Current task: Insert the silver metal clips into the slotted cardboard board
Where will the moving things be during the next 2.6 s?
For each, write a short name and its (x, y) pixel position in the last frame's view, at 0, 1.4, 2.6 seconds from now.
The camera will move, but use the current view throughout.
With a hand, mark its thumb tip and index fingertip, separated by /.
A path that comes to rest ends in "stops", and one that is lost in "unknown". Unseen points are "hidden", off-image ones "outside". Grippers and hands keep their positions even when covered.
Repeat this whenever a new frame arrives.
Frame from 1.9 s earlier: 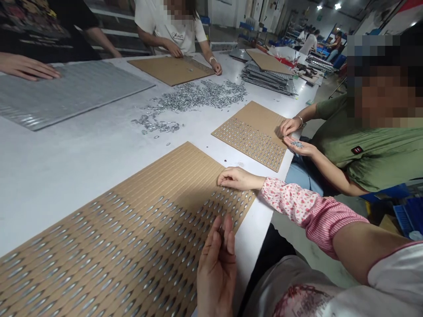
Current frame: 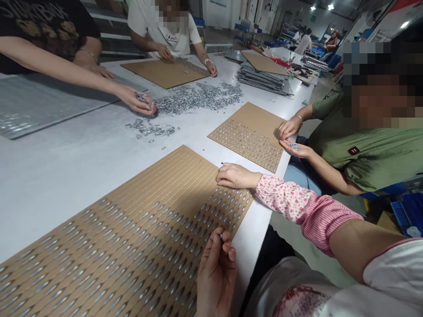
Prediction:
silver metal clip: (217, 182) (217, 183) (224, 175)
right hand: (218, 183)/(220, 184) (217, 186)/(220, 184) (225, 178)/(225, 176)

